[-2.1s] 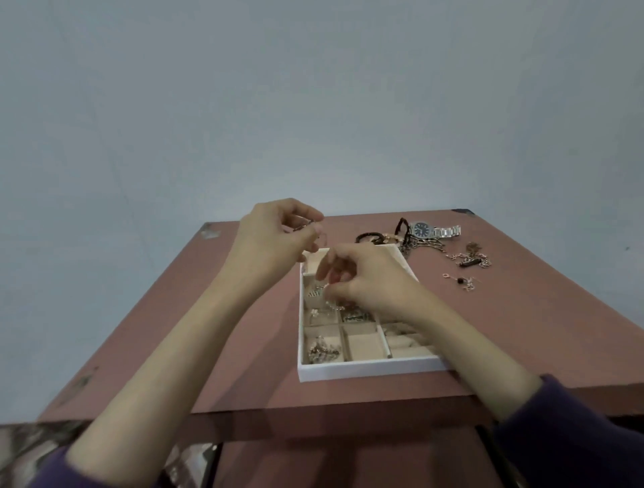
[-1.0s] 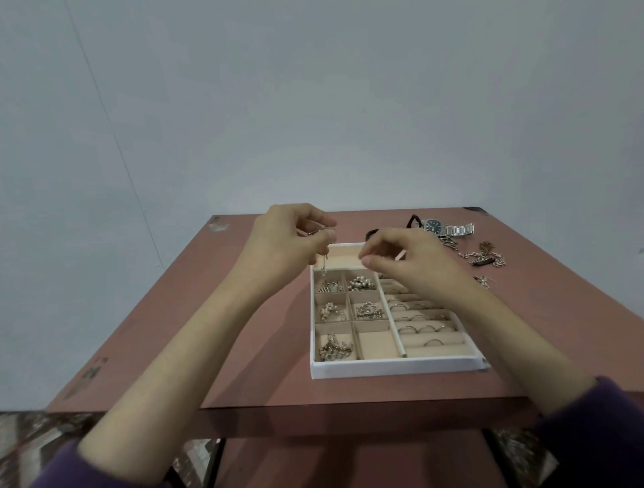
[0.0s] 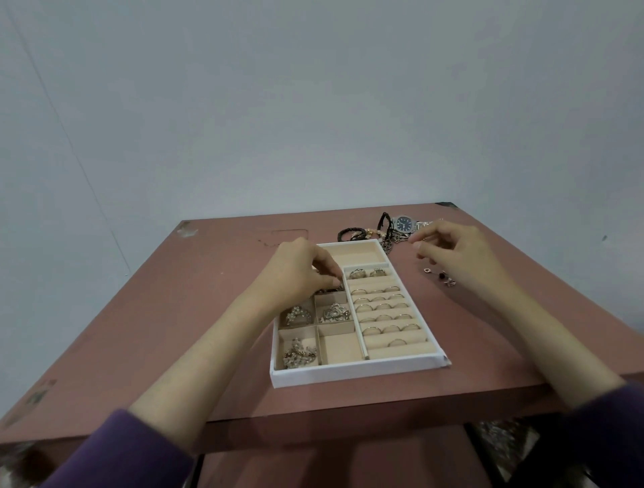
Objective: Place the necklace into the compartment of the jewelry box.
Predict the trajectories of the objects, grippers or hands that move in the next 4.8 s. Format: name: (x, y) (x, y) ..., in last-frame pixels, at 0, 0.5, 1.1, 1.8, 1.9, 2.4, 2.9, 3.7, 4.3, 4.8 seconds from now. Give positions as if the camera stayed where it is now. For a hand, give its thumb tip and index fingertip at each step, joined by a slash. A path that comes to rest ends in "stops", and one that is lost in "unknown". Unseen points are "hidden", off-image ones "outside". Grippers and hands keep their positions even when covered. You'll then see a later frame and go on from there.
silver bracelet with black charm: (443, 277) (443, 277) (454, 273) (506, 234) (504, 233) (499, 238) (478, 226) (363, 221) (350, 221) (341, 236)
silver chain with black bar: (449, 255) (449, 255) (449, 255) (461, 255) (459, 256) (458, 253) (433, 181) (329, 192) (339, 277) (347, 339)
left hand: (341, 279)/(344, 276) (373, 258)/(375, 257) (429, 257)/(437, 258) (451, 255)/(451, 249) (452, 258)/(449, 255) (441, 246)/(432, 252) (417, 178)/(424, 189) (316, 192)/(326, 209) (320, 278)/(333, 289) (335, 332)/(335, 344)
right hand: (417, 245)/(410, 243) (440, 273)/(440, 261) (444, 272)/(447, 274) (498, 219)/(493, 223) (497, 218)/(492, 222) (490, 222)/(488, 229) (474, 207)/(471, 214) (366, 197)/(365, 204) (354, 197)/(353, 204) (347, 211)/(347, 218)

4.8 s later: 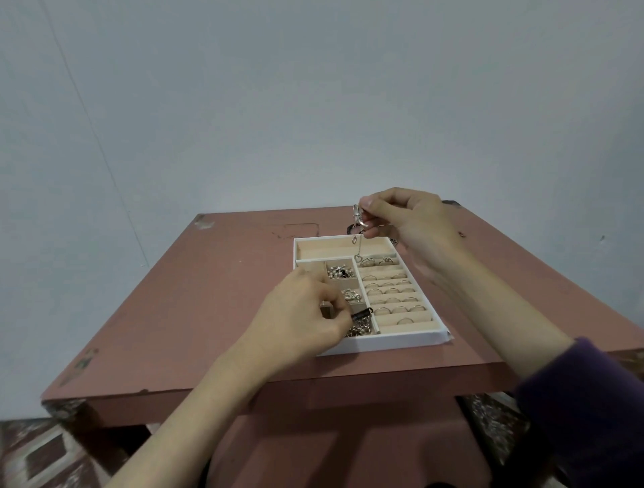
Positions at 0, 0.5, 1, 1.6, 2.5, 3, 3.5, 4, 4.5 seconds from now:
silver bracelet with black charm: (357, 223) (345, 236) (340, 268) stops
gold link chain bracelet: (461, 235) (461, 235) (461, 235) (461, 235) (460, 237) (449, 217) (388, 184) (352, 279) (354, 321)
left hand: (350, 309)/(350, 320) (330, 268)/(336, 274) (304, 253)/(312, 247) (347, 243)/(355, 238) (452, 231)/(442, 229) (442, 189)/(448, 200) (379, 137)/(380, 147) (343, 244)/(343, 256) (360, 304)/(355, 310)
right hand: (361, 202)/(362, 208) (346, 220)/(345, 222) (334, 249)/(337, 253) (373, 239)/(373, 245) (495, 208)/(491, 197) (468, 221)/(459, 210) (416, 216)/(393, 191) (394, 228)/(374, 211) (398, 231)/(381, 217)

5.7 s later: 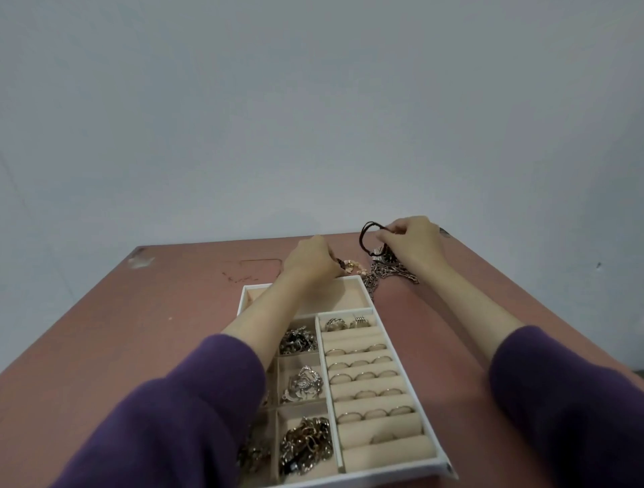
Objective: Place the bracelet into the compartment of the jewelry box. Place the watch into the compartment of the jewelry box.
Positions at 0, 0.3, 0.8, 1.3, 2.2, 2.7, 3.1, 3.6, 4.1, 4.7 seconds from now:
black braided bracelet: (339, 264) (333, 260) (279, 251) (274, 301) (261, 309) stops
black cord bracelet: (373, 238) (374, 229) (341, 237) (300, 254) (279, 305) stops
pink and gold bead bracelet: (352, 268) (352, 268) (352, 268) (352, 268) (352, 268) (352, 268) (342, 267) (307, 243) (274, 301) (275, 302)
left hand: (344, 272)/(336, 271) (333, 245)/(333, 253) (263, 228)/(268, 238) (272, 275)/(277, 281) (245, 269)/(261, 260) (253, 268)/(268, 263) (249, 267)/(264, 260) (232, 266)/(248, 256) (215, 267)/(241, 252) (239, 260)/(261, 247)
right hand: (378, 231)/(377, 241) (381, 220)/(378, 226) (349, 228)/(347, 236) (308, 245)/(307, 239) (285, 291)/(274, 291) (359, 259)/(352, 261) (359, 259)/(361, 258) (313, 215)/(311, 220) (298, 289)/(294, 291) (310, 268)/(312, 270)

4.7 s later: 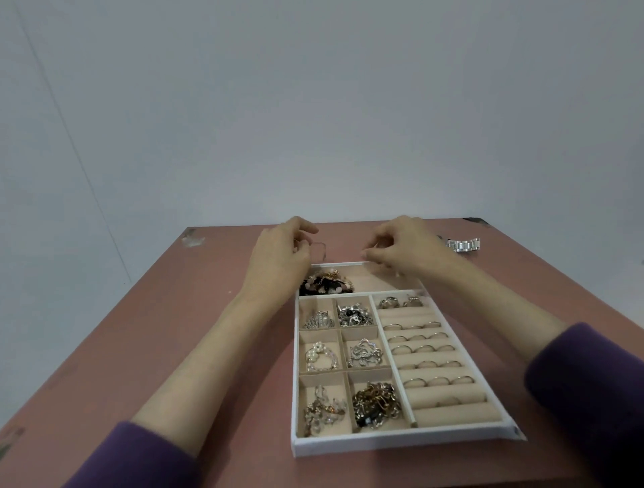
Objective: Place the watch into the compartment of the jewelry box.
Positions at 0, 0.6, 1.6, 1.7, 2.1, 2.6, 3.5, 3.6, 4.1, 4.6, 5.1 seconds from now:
long silver link necklace: (440, 257) (448, 256) (465, 120) (457, 95) (420, 63) (401, 88) (391, 218) (388, 235) (370, 276) (367, 280) (367, 280)
silver wristwatch: (459, 244) (459, 244) (459, 244) (459, 244) (459, 244) (459, 244) (459, 244) (459, 244) (459, 244) (459, 244) (439, 231)
left hand: (298, 240)/(316, 229) (428, 270)/(403, 259) (448, 52)/(449, 53) (440, 13)/(444, 13) outside outside (392, 151)/(385, 151) (389, 171)/(383, 170) (375, 255)/(369, 254) (361, 260)/(369, 259) (367, 243)/(378, 240)
right hand: (361, 250)/(361, 252) (471, 233)/(458, 223) (445, 205)/(421, 188) (438, 197)/(415, 179) (423, 198)/(397, 179) (427, 213)/(395, 194) (441, 237)/(410, 222) (443, 239)/(412, 224) (452, 240)/(429, 229) (473, 230)/(452, 216) (425, 239)/(440, 237)

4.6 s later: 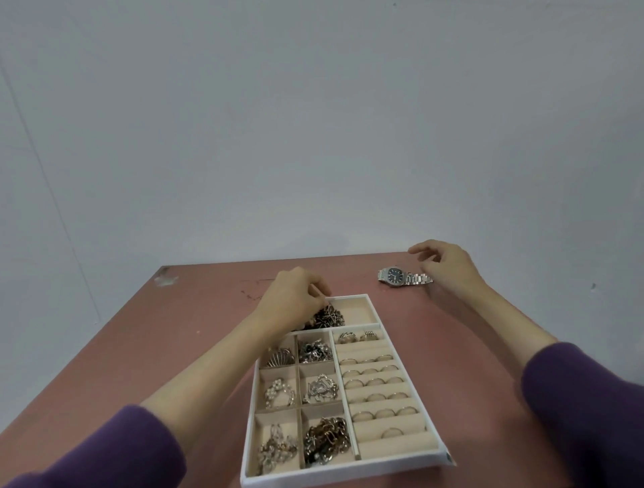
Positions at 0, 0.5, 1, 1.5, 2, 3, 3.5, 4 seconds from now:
silver wristwatch: (397, 277) (390, 269) (321, 242) (311, 247) (315, 252) (313, 268) (324, 263) (311, 277)
left hand: (323, 296)/(331, 295) (326, 281)/(336, 278) (320, 251)/(340, 260) (290, 246)/(292, 219) (285, 243)/(287, 228) (325, 257)/(307, 236) (315, 264)/(313, 239) (307, 256)/(305, 236)
right hand: (427, 264)/(408, 252) (386, 274)/(398, 272) (331, 241)/(320, 242) (329, 268)/(317, 235) (335, 251)/(340, 259) (319, 254)/(316, 267) (332, 251)/(331, 256) (307, 270)/(297, 279)

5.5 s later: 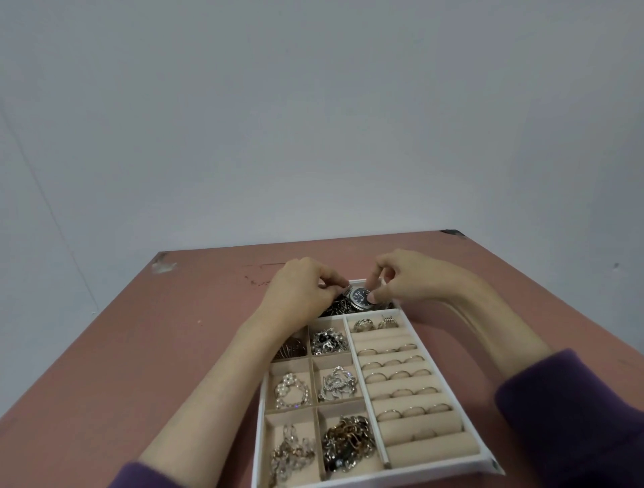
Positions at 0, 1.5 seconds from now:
white jewelry box: (355, 375) (341, 332)
silver wristwatch: (362, 297) (272, 301)
left hand: (344, 282)/(353, 279) (237, 315)/(257, 312)
right hand: (363, 298)/(365, 289) (417, 292)/(391, 287)

